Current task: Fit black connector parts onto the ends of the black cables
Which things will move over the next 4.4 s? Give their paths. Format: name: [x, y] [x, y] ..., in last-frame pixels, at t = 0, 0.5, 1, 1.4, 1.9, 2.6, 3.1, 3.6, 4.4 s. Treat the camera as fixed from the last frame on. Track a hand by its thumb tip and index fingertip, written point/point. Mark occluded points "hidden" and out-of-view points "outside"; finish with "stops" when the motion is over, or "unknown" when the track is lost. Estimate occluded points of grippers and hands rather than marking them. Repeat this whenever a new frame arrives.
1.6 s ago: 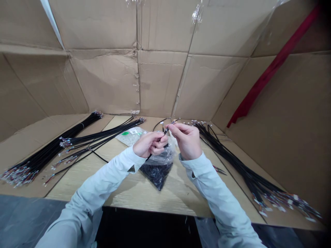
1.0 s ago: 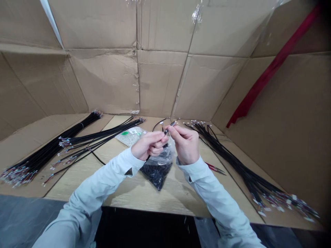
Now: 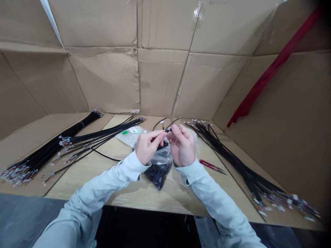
black cable with wire ends: [115, 160] [105, 157] [110, 156] [108, 155] [107, 155] [110, 154] [106, 156] [108, 158] [108, 159]
left hand: [166, 134]/[167, 142] [167, 135]/[165, 143] [167, 128]/[168, 141] [163, 128]/[164, 139] [162, 129]/[162, 138] [163, 128]/[164, 140] [162, 130]/[162, 140] [164, 127]/[164, 138] [169, 131]/[167, 139]
right hand: [173, 126]/[177, 136] [171, 128]/[172, 134] [168, 128]/[171, 133] [168, 128]/[166, 130] [166, 127]/[165, 130] [166, 129]/[167, 136] [165, 131]/[163, 133] [166, 126]/[167, 132] [167, 127]/[164, 128]

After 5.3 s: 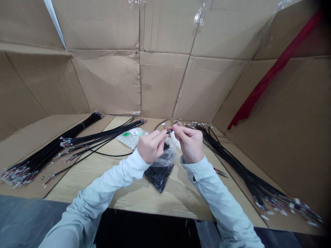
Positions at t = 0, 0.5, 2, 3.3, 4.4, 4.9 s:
black cable with wire ends: [118, 156] [114, 161] [112, 162] [106, 165] [112, 166] [114, 160]
left hand: [166, 137]/[168, 132] [169, 134]/[171, 139] [170, 134]/[170, 139] [169, 132]/[171, 138] [169, 134]/[170, 137] [170, 131]/[166, 142]
right hand: [173, 127]/[168, 129] [172, 129]/[165, 129] [172, 127]/[166, 128] [175, 126]/[169, 127] [170, 128]/[166, 134] [170, 129]/[167, 140]

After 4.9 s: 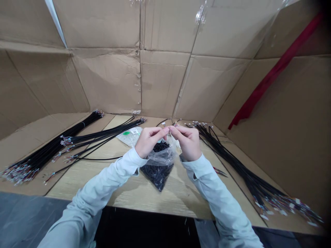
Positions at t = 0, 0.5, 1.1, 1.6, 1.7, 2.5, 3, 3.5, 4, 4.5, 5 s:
black cable with wire ends: [114, 158] [109, 161] [116, 156] [119, 144] [119, 146] [101, 164] [109, 162] [94, 170] [115, 157] [99, 167] [114, 154]
left hand: [169, 129]/[165, 141] [169, 131]/[168, 138] [169, 132]/[168, 141] [166, 136]/[168, 134] [166, 135]/[168, 135] [167, 134]/[168, 138] [167, 131]/[166, 140] [166, 132]/[162, 138] [166, 134]/[167, 140] [167, 130]/[165, 138] [165, 135]/[166, 137]
right hand: [169, 128]/[167, 139] [172, 126]/[165, 128] [171, 127]/[170, 135] [171, 128]/[167, 133] [171, 128]/[165, 130] [171, 124]/[166, 126] [172, 124]/[168, 124] [172, 126]/[166, 126] [174, 122]/[166, 126] [172, 125]/[161, 126] [171, 122]/[163, 131]

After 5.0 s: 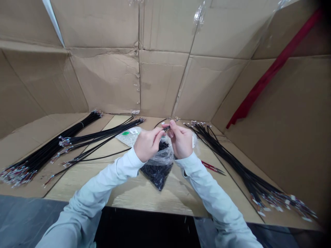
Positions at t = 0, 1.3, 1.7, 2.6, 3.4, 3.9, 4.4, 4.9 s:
black cable with wire ends: [115, 154] [124, 180] [90, 174] [94, 171] [90, 174] [91, 173] [94, 172] [94, 171]
left hand: [165, 134]/[167, 137] [163, 133]/[162, 137] [167, 130]/[166, 139] [163, 125]/[165, 129] [164, 127]/[165, 135] [168, 131]/[165, 138] stops
right hand: [171, 122]/[163, 130] [168, 128]/[158, 129] [177, 123]/[167, 123] [175, 128]/[178, 126] [171, 132]/[170, 129] stops

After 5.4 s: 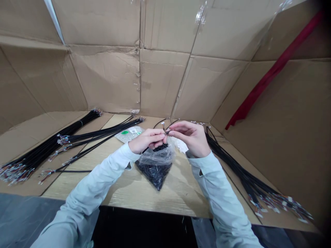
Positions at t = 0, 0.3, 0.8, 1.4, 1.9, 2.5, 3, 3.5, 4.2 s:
black cable with wire ends: [89, 171] [95, 168] [95, 169] [94, 171] [90, 173] [95, 170] [97, 170] stops
left hand: [167, 135]/[164, 143] [165, 135]/[164, 142] [165, 141]/[167, 144] [159, 142]/[162, 123] [171, 138]/[172, 142] [169, 134]/[170, 141] stops
right hand: [169, 134]/[170, 128] [168, 135]/[169, 129] [167, 132]/[167, 126] [163, 133]/[166, 124] [176, 127]/[183, 115] [173, 124]/[165, 124] [169, 124]/[164, 127] [167, 125]/[164, 130] [178, 119]/[171, 119]

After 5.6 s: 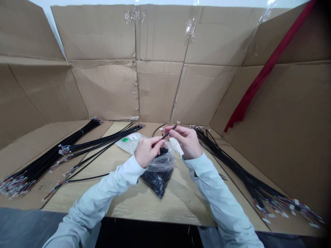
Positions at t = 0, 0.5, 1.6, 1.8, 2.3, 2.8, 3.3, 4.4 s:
black cable with wire ends: [103, 175] [86, 188] [90, 183] [92, 184] [87, 187] [96, 184] [95, 184] [83, 189]
right hand: [170, 131]/[165, 130] [168, 132]/[161, 136] [173, 130]/[173, 121] [174, 128]/[175, 123] [172, 129]/[173, 123] [167, 131]/[175, 128] [169, 130]/[171, 124] [171, 129]/[168, 127]

